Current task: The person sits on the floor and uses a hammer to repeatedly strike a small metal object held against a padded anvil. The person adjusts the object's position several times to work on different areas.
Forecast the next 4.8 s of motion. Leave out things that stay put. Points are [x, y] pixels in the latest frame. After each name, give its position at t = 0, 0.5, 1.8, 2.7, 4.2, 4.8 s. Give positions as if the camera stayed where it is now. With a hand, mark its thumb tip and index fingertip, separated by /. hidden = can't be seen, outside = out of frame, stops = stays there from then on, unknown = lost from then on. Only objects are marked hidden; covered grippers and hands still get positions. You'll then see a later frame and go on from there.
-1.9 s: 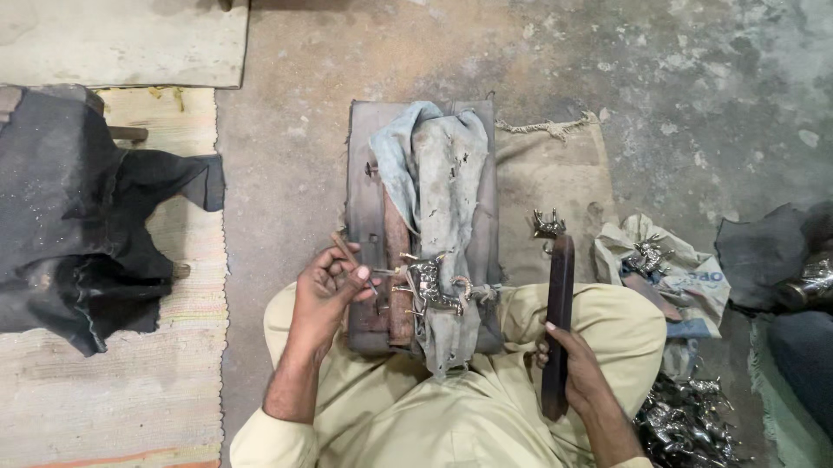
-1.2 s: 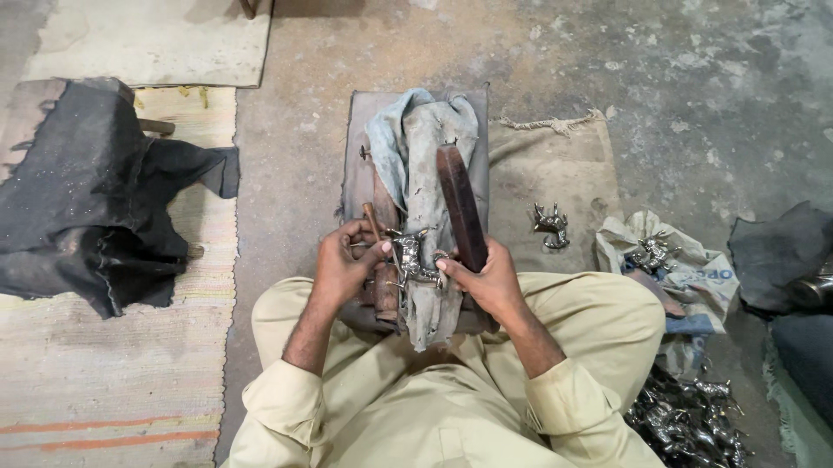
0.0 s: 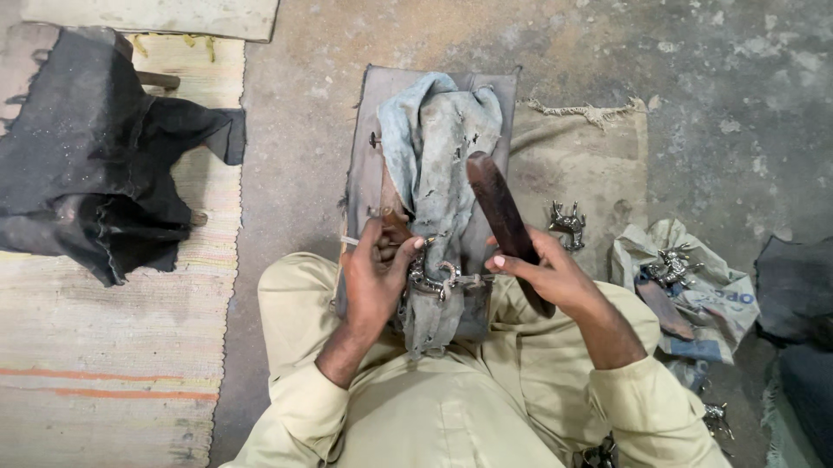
dark wooden mallet stick: [509, 231] [492, 190] [509, 181] [513, 183] [509, 189] [501, 182]
small rusty chisel: [397, 230] [400, 233] [400, 242] [412, 239] stops
right hand: [496, 259]/[491, 240] [506, 207]/[496, 176] [515, 188]/[500, 163] [523, 196]/[517, 166] [518, 199]/[504, 173] [503, 207]/[495, 176]

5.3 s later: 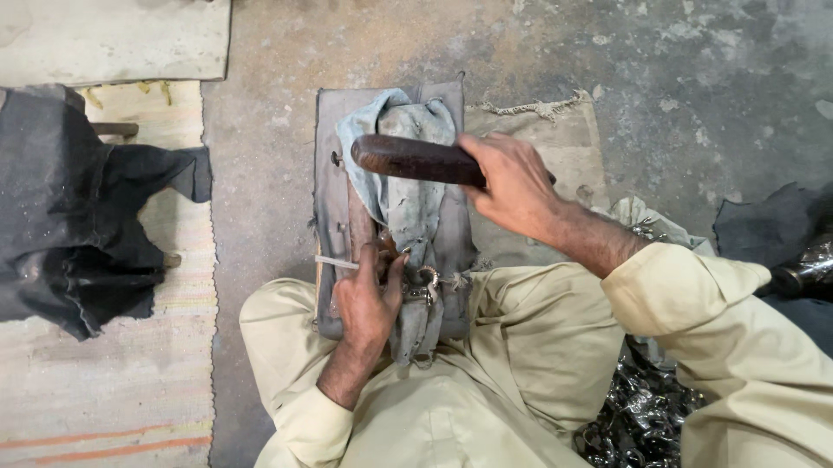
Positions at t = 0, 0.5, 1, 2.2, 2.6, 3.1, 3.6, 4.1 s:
dark wooden mallet stick: [445, 164] [479, 179] [476, 178] [495, 182] [481, 174] [485, 223] [503, 222] [520, 192]
small rusty chisel: [388, 247] [390, 247] [390, 244] [402, 244] [374, 242] [415, 240] stops
left hand: [401, 257]/[380, 247] [403, 257]/[382, 246] [405, 257]/[384, 247] [408, 261]/[391, 239] [390, 259]/[379, 239] [417, 260]/[417, 224] stops
right hand: [476, 191]/[456, 162] [481, 193]/[464, 164] [487, 190]/[465, 165] [498, 195]/[478, 166] [500, 202]/[499, 182] [486, 257]/[493, 242] [501, 235]/[507, 215] [504, 233]/[515, 216]

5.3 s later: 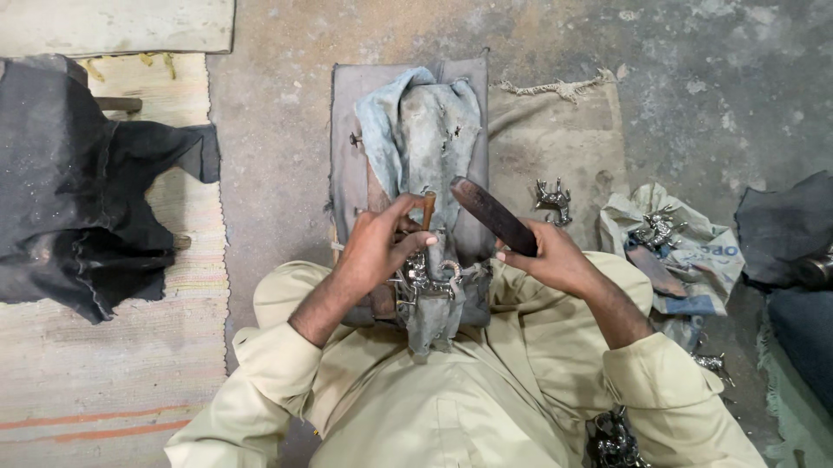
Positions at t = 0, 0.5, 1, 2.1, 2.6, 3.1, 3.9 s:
dark wooden mallet stick: [502, 224] [521, 197] [542, 207] [535, 176] [539, 210] [524, 223] [564, 199]
small rusty chisel: [427, 217] [430, 218] [426, 221] [430, 219] [430, 221] [445, 235] [447, 232]
left hand: [431, 238]/[422, 203] [431, 238]/[424, 203] [429, 239]/[426, 202] [428, 241]/[430, 204] [426, 242]/[428, 204] [438, 253]/[453, 220] [440, 251]/[453, 219]
right hand: [500, 258]/[505, 248] [525, 209]/[523, 182] [544, 222]/[531, 198] [533, 211]/[532, 190] [538, 222]/[534, 201] [515, 243]/[527, 234] [537, 230]/[551, 212]

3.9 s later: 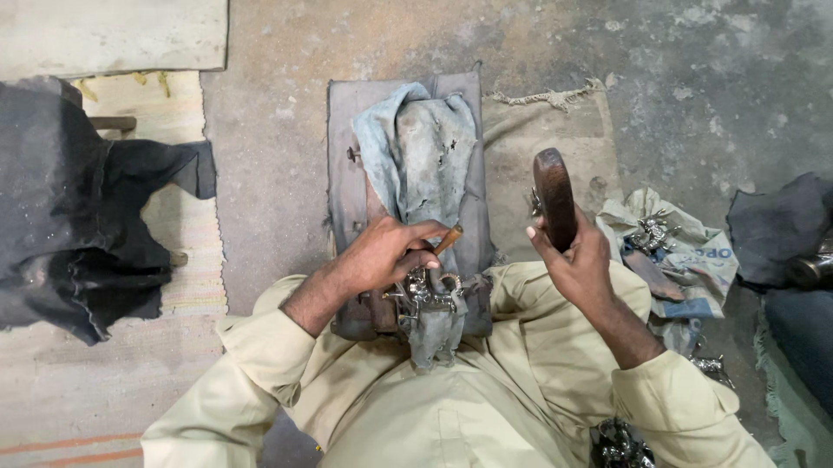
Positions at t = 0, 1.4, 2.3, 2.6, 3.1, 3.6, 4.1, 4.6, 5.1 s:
dark wooden mallet stick: [557, 208] [541, 257] [539, 248] [544, 238] [535, 253] [548, 238] [578, 251] [528, 263] [504, 242]
small rusty chisel: [444, 243] [441, 250] [451, 246] [451, 245] [449, 244] [450, 246] [450, 262] [429, 239] [389, 262]
left hand: [438, 263]/[449, 230] [432, 266]/[447, 234] [444, 263]/[450, 236] [443, 265]/[450, 235] [441, 264]/[451, 232] [442, 263]/[453, 233] [433, 276]/[450, 252] [427, 258]/[428, 222] [410, 268]/[391, 254]
right hand: [532, 239]/[545, 220] [538, 265]/[540, 244] [540, 255]/[549, 230] [541, 260]/[545, 232] [531, 262]/[543, 235] [532, 257]/[545, 241] [545, 263]/[558, 241] [508, 295]/[514, 284] [505, 255]/[510, 235]

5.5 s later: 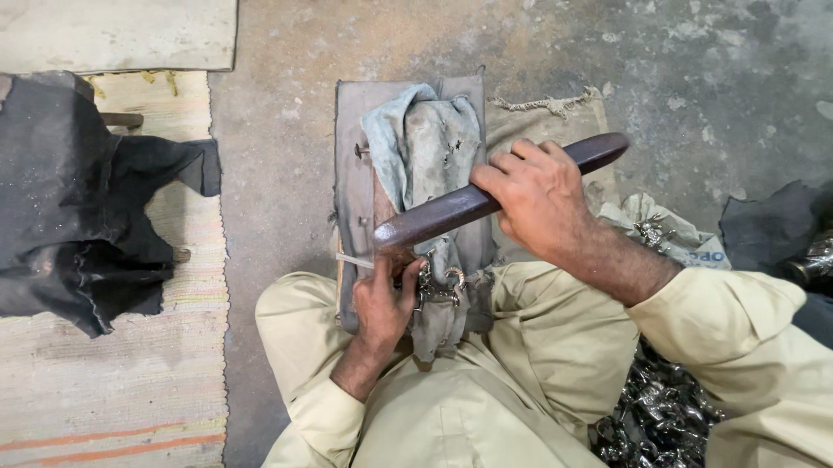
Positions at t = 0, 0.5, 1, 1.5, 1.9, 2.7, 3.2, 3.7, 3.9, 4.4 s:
dark wooden mallet stick: [498, 191] [497, 179] [523, 180] [528, 181] [516, 192] [527, 201] [520, 191] [508, 186] [511, 187] [537, 159]
small rusty chisel: [398, 261] [404, 253] [408, 259] [410, 256] [413, 264] [423, 247] [419, 245] [423, 245] [424, 245] [427, 253]
left hand: [420, 262]/[399, 250] [424, 262]/[405, 249] [424, 262]/[407, 249] [426, 263]/[407, 247] [426, 268]/[408, 253] [431, 263]/[414, 235] [430, 262]/[412, 237] [433, 263]/[415, 233] [433, 264]/[417, 235] [432, 266]/[420, 243]
right hand: [505, 202]/[483, 185] [513, 191]/[490, 168] [518, 201]/[499, 175] [527, 195]/[508, 172] [521, 197]/[504, 184] [530, 208]/[520, 188] [523, 202]/[513, 180] [527, 209]/[512, 188] [529, 207]/[514, 185] [530, 197]/[530, 176]

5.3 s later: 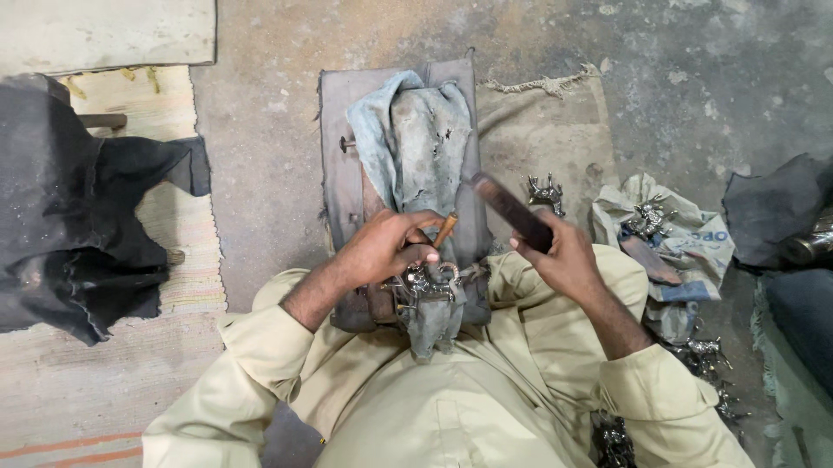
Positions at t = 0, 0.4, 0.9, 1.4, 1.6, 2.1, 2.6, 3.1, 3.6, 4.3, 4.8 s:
dark wooden mallet stick: [521, 218] [534, 231] [530, 207] [523, 238] [520, 233] [525, 237] [535, 232] [542, 258] [506, 247] [500, 186] [491, 176]
small rusty chisel: [442, 234] [440, 237] [439, 239] [441, 243] [442, 243] [441, 246] [440, 251] [426, 229] [389, 263] [397, 257] [405, 256]
left hand: [437, 256]/[448, 220] [435, 260]/[442, 228] [433, 263]/[441, 230] [433, 266]/[444, 231] [434, 265]/[445, 232] [433, 269]/[444, 236] [432, 271]/[443, 240] [427, 250]/[430, 220] [411, 271]/[393, 256] [417, 262]/[396, 253] [422, 266]/[403, 253]
right hand: [509, 241]/[518, 230] [532, 237]/[530, 215] [518, 240]/[527, 215] [519, 245]/[523, 228] [522, 248]/[524, 229] [526, 249]/[533, 226] [532, 249]/[539, 226] [543, 273]/[539, 243] [508, 264]/[510, 245] [505, 197]/[486, 175] [513, 195]/[497, 174]

